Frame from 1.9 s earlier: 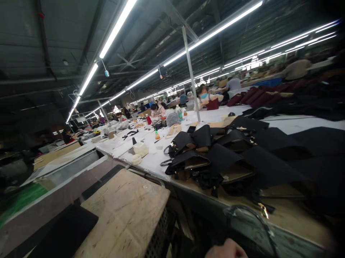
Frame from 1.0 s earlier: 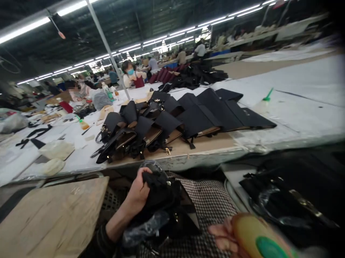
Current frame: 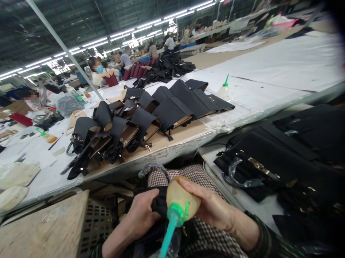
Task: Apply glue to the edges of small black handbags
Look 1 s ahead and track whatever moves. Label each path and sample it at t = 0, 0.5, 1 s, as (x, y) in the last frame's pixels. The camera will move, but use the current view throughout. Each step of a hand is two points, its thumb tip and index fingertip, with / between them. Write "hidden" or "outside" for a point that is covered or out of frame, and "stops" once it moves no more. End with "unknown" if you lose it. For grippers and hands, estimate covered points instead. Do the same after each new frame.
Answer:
amber glue bottle with green nozzle: (182, 200) (209, 198) (192, 193)
right hand: (184, 180)/(172, 188) (210, 179)/(185, 185) (194, 174)/(180, 185)

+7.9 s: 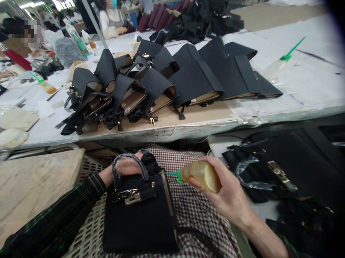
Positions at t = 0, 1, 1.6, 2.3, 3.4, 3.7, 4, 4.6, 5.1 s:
small black handbag: (140, 211) (140, 212) (139, 213) (137, 215) (140, 225) (140, 227) (137, 229) stops
amber glue bottle with green nozzle: (199, 176) (203, 182) (200, 187) (207, 205) (198, 194) (198, 195) (203, 196) (201, 201) (202, 204)
left hand: (147, 173)/(153, 164) (148, 174)/(153, 166) (148, 174)/(153, 168) (143, 174)/(148, 166) (133, 233)/(145, 234) (131, 237)/(144, 237) (128, 244)/(139, 242) outside (132, 257)/(146, 256)
right hand: (192, 178)/(198, 162) (197, 182)/(202, 168) (192, 187)/(197, 171) (201, 202)/(201, 189) (192, 195)/(195, 181) (192, 197)/(196, 181) (197, 194)/(201, 183) (195, 196)/(199, 188) (197, 197)/(199, 191)

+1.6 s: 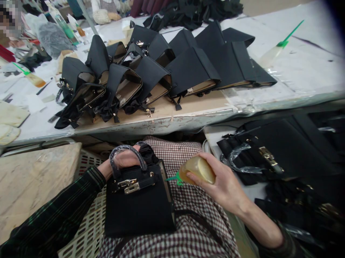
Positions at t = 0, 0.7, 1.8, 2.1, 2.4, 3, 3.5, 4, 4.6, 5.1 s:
small black handbag: (139, 199) (137, 200) (139, 208) (139, 209) (137, 211) (137, 213) (137, 212) (139, 215) stops
amber glue bottle with green nozzle: (196, 171) (202, 187) (194, 178) (194, 180) (199, 180) (197, 184) (198, 188) (200, 202) (200, 195) (212, 218)
left hand: (147, 163)/(151, 158) (141, 163)/(146, 156) (133, 215)/(145, 214) (132, 218)/(144, 217) (129, 224)/(140, 222) (134, 237)/(145, 236) (134, 236)/(146, 234) (134, 231)/(147, 228) (134, 228)/(143, 226) (133, 227)/(141, 224)
right hand: (189, 172)/(194, 158) (197, 185)/(197, 174) (188, 180)/(192, 167) (188, 181)/(192, 168) (193, 178)/(197, 168) (191, 181)/(195, 174) (193, 182)/(195, 176) (197, 194)/(194, 196) (195, 188)/(197, 183) (208, 210)/(201, 205)

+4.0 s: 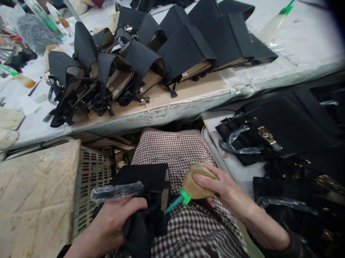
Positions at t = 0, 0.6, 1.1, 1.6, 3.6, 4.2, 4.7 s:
small black handbag: (140, 199) (140, 197) (141, 200) (141, 197) (143, 180) (141, 194) (147, 177)
amber glue bottle with green nozzle: (198, 183) (198, 177) (209, 196) (207, 188) (205, 222) (191, 198) (187, 200)
left hand: (137, 213)/(148, 210) (136, 211)/(144, 208) (136, 210)/(143, 206) (134, 209)/(142, 206) (122, 182)/(131, 169) (125, 200)/(107, 172) (133, 175)/(148, 166)
right hand: (195, 176)/(192, 178) (193, 171)/(196, 167) (205, 188)/(200, 185) (201, 181)/(199, 172) (211, 198)/(182, 198) (195, 178)/(176, 189) (188, 180)/(171, 185)

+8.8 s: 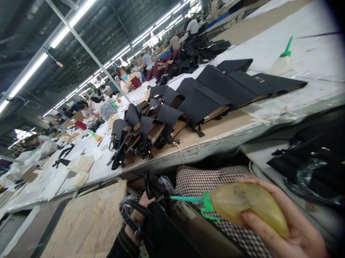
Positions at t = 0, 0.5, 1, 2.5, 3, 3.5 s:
small black handbag: hidden hidden (177, 226) (187, 222) (188, 224) hidden
amber glue bottle with green nozzle: (244, 206) (237, 215) (275, 210) (249, 203) (256, 221) (262, 208)
right hand: (240, 208)/(242, 183) (233, 224)/(236, 196) (271, 210)/(271, 188) (242, 207)/(239, 188) (250, 227)/(243, 206) (253, 199)/(253, 199)

